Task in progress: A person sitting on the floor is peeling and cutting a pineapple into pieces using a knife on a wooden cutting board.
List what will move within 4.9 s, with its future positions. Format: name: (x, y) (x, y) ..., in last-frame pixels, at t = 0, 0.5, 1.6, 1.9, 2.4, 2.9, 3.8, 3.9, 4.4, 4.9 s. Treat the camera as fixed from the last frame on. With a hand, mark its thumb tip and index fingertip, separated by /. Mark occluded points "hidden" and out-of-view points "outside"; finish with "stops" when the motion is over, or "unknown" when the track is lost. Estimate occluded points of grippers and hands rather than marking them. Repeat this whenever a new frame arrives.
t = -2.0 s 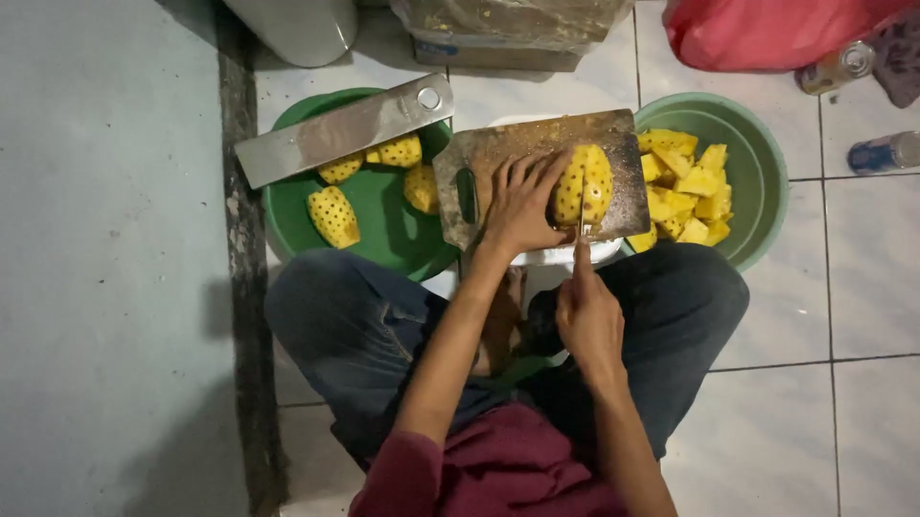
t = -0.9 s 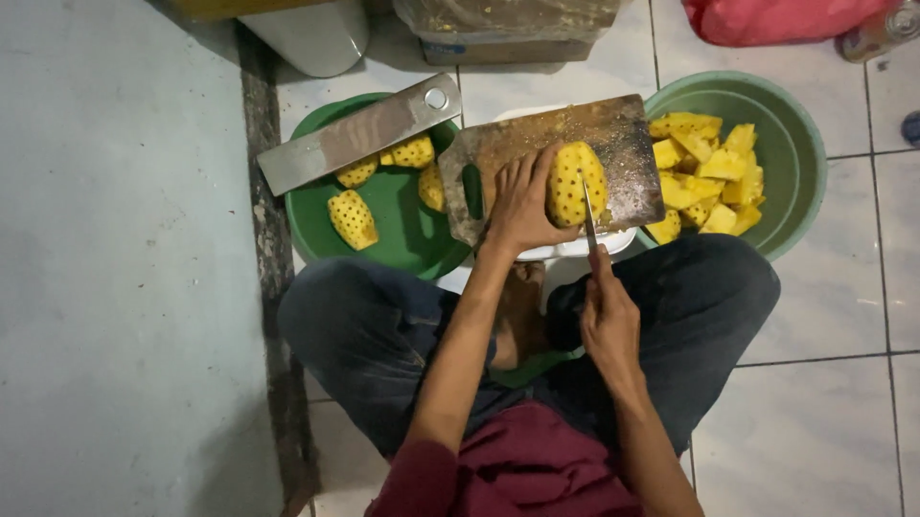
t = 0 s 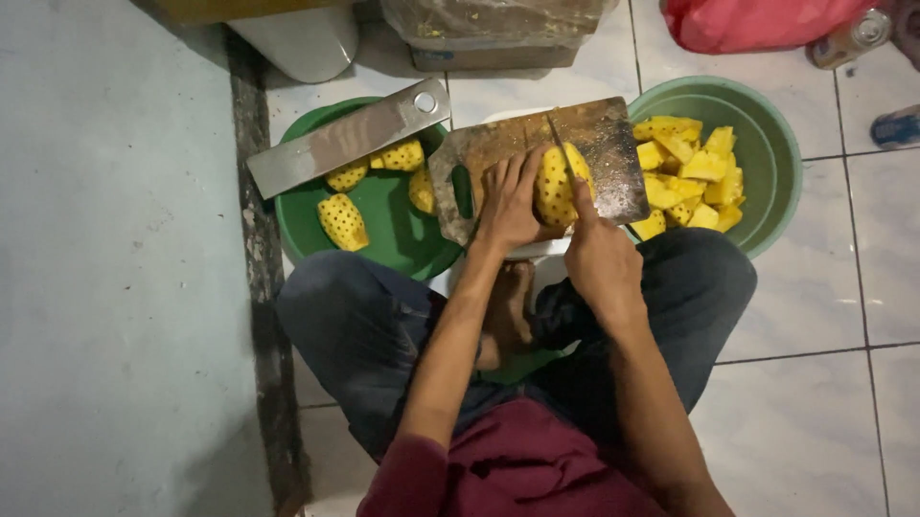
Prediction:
red-handled knife: (572, 178) (582, 246) (577, 225) (568, 176) (579, 254) (610, 281) (585, 234) (584, 226) (574, 200) (587, 273)
left hand: (554, 214)/(544, 144) (564, 223)/(540, 140) (562, 220)/(540, 139) (562, 219)/(542, 137) (564, 219)/(538, 137) (556, 230)/(523, 140) (561, 219)/(543, 139) stops
right hand: (583, 226)/(579, 182) (592, 300)/(591, 251) (584, 277)/(586, 235) (584, 225)/(574, 176) (593, 315)/(587, 263) (614, 340)/(629, 295) (597, 291)/(597, 247) (595, 287)/(596, 241) (581, 243)/(579, 195) (595, 327)/(593, 288)

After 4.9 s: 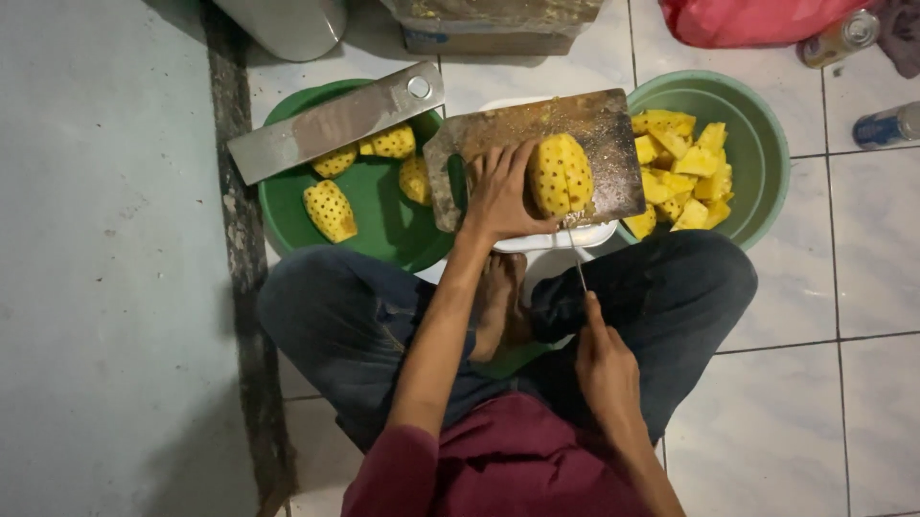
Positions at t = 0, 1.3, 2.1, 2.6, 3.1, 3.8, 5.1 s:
red-handled knife: (582, 280) (620, 258) (611, 257) (607, 256) (607, 250) (614, 250) (630, 215)
peeled pineapple: (561, 175) (587, 177) (588, 175) (575, 176) (582, 164) (583, 163) (581, 184)
left hand: (558, 224)/(537, 138) (585, 207)/(537, 133) (613, 173)/(579, 157) (568, 166)/(553, 140) (586, 169)/(565, 134) (579, 171)/(555, 131) (572, 217)/(555, 153)
right hand: (588, 335)/(588, 296) (610, 300)/(630, 265) (597, 297)/(616, 265) (590, 294)/(610, 261) (586, 292)/(608, 256) (591, 291)/(617, 260) (623, 264)/(643, 229)

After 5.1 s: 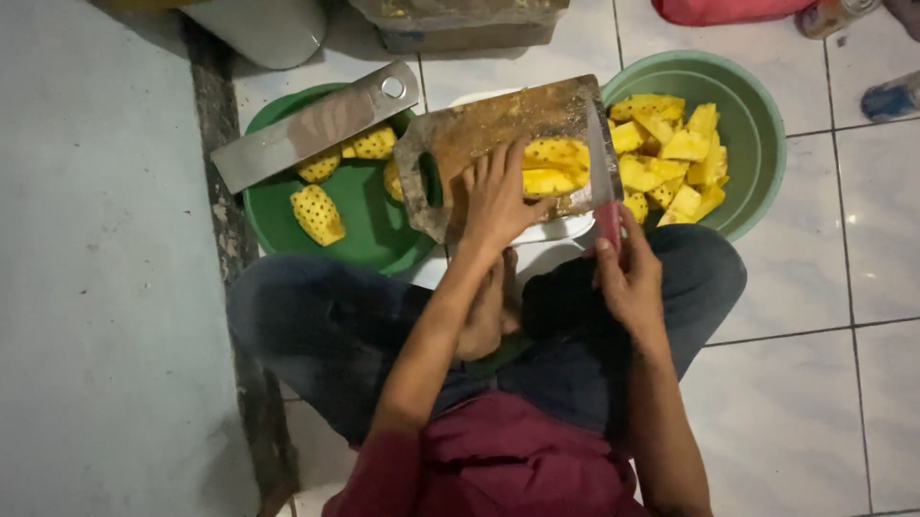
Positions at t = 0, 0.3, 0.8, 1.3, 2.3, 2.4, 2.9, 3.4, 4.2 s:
red-handled knife: (604, 194) (601, 205) (602, 232) (598, 221) (574, 239) (574, 252) stops
peeled pineapple: (555, 167) (546, 162) (552, 148) (560, 154) (556, 156) (554, 154) (556, 147) (553, 153) (550, 154)
left hand: (549, 201)/(526, 138) (499, 168)/(531, 122) (547, 171)/(528, 129) (552, 167)/(534, 117) (540, 168)/(530, 133) (542, 165)/(529, 134) (570, 175)/(555, 159) (535, 159)/(532, 161) (540, 123)/(514, 96)
right hand: (601, 244)/(618, 207) (610, 246)/(612, 214) (600, 274)/(608, 245) (598, 258)/(608, 227) (576, 282)/(581, 243) (575, 300)/(584, 258) (579, 302)/(589, 258) (583, 301)/(590, 258) (574, 301)/(587, 264)

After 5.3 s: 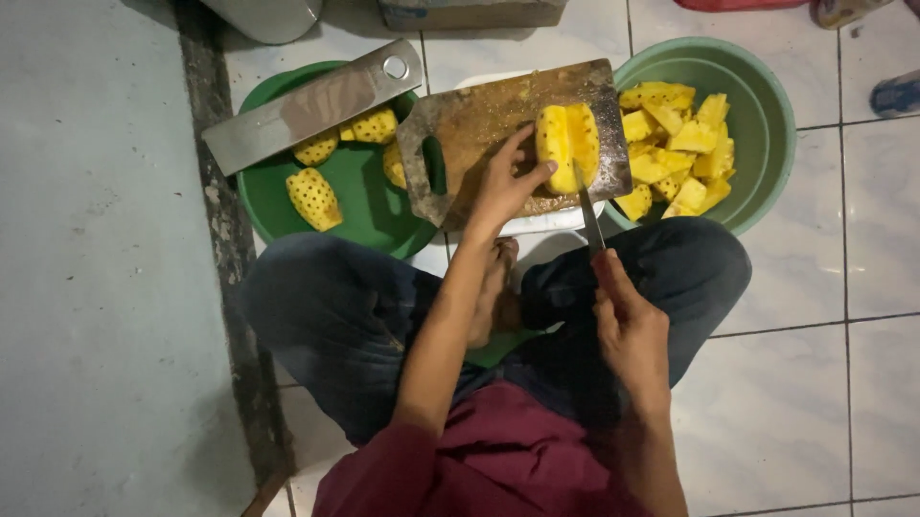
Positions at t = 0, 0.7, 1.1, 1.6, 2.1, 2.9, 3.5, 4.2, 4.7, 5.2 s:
red-handled knife: (595, 241) (587, 244) (587, 250) (574, 267) (552, 264) (614, 230) (588, 217) (573, 219) stops
peeled pineapple: (568, 146) (568, 148) (566, 148) (565, 147) (565, 147) (563, 156) (535, 164) (547, 150) (545, 146) (556, 165)
left hand: (553, 166)/(531, 129) (555, 168)/(534, 130) (549, 166)/(529, 128) (507, 145)/(505, 123) (469, 132)/(463, 115) (563, 165)/(531, 145) (532, 178)/(513, 147) (536, 160)/(536, 134) (532, 160)/(532, 140) (539, 177)/(546, 154)
right hand: (594, 292)/(600, 246) (595, 294)/(601, 256) (599, 299)/(603, 261) (591, 318)/(592, 276) (577, 322)/(568, 288) (619, 277)/(628, 239) (594, 269)/(602, 226) (588, 286)/(589, 238) (590, 284)/(579, 234) (584, 288)/(576, 234)

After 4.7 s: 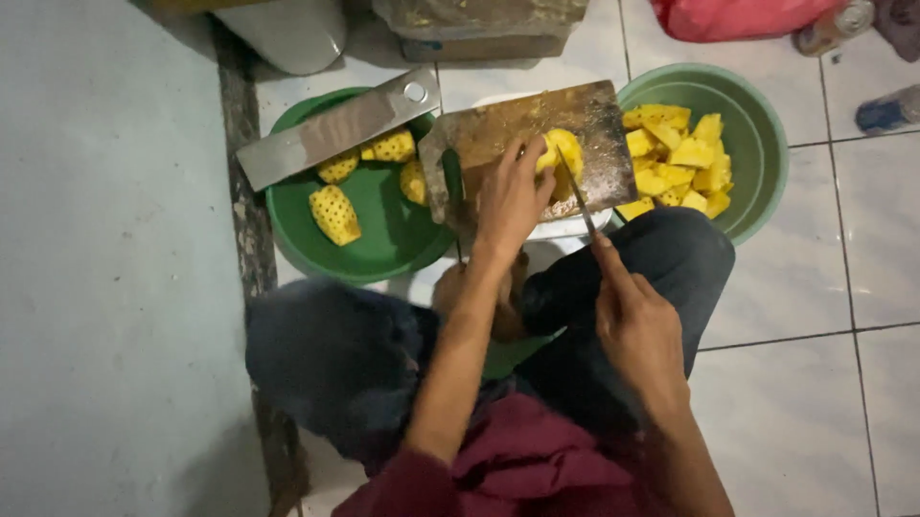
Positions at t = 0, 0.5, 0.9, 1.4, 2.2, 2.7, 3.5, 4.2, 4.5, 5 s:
red-handled knife: (588, 223) (587, 229) (581, 235) (566, 217) (576, 244) (593, 255) (578, 202) (574, 214) (579, 206) (579, 209)
peeled pineapple: (559, 159) (569, 177) (566, 176) (566, 173) (577, 178) (599, 213) (569, 159) (580, 165) (579, 172) (582, 174)
left hand: (547, 172)/(547, 154) (554, 188)/(560, 167) (550, 193)/(556, 167) (552, 189)/(560, 171) (564, 194)/(565, 183) (589, 224)/(589, 208) (555, 180)/(558, 158) (562, 184)/(567, 156) (557, 185)/(567, 166) (563, 186)/(571, 168)
right hand: (606, 283)/(595, 237) (600, 289)/(592, 239) (593, 298)/(588, 241) (562, 278)/(569, 217) (571, 315)/(583, 252) (572, 317)/(594, 261) (584, 250)/(581, 205) (569, 262)/(579, 216) (573, 271)/(583, 210) (573, 274)/(584, 213)

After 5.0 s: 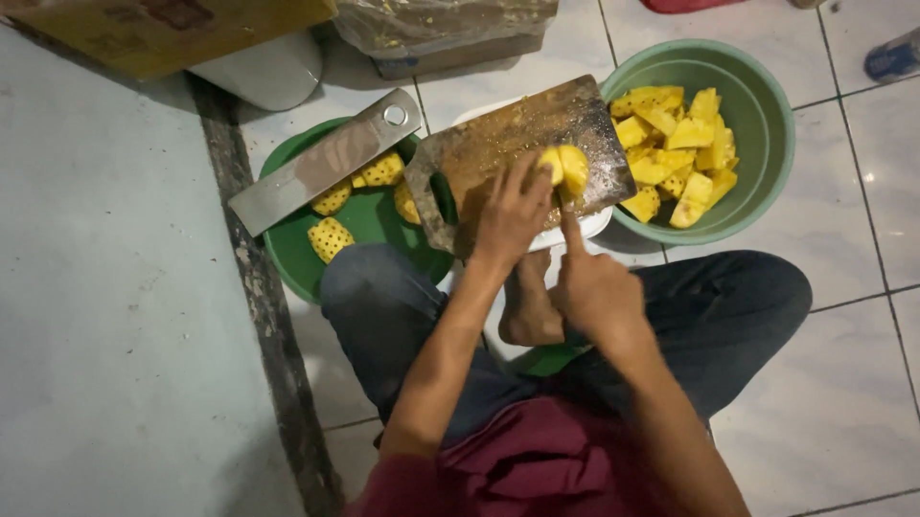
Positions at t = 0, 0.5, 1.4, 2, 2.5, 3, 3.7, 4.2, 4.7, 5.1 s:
red-handled knife: (563, 208) (566, 207) (559, 208) (566, 229) (572, 223) (575, 221) (563, 209) (573, 238) (585, 259) (620, 271)
peeled pineapple: (563, 171) (566, 173) (563, 171) (560, 193) (566, 190) (570, 193) (565, 184) (562, 182) (551, 173) (549, 177)
left hand: (547, 185)/(551, 167) (551, 189)/(553, 169) (551, 190)/(548, 168) (549, 211)/(544, 188) (552, 213)/(551, 188) (552, 213)/(566, 200) (552, 200)/(556, 189) (549, 200)/(552, 184) (543, 195)/(536, 174) (553, 195)/(523, 174)
right hand: (567, 275)/(570, 211) (565, 267)/(572, 213) (563, 262)/(565, 210) (570, 288)/(570, 225) (569, 278)/(575, 220) (573, 273)/(576, 225) (559, 254)/(561, 207) (582, 294)/(576, 242) (605, 316)/(594, 268) (626, 339)/(634, 283)

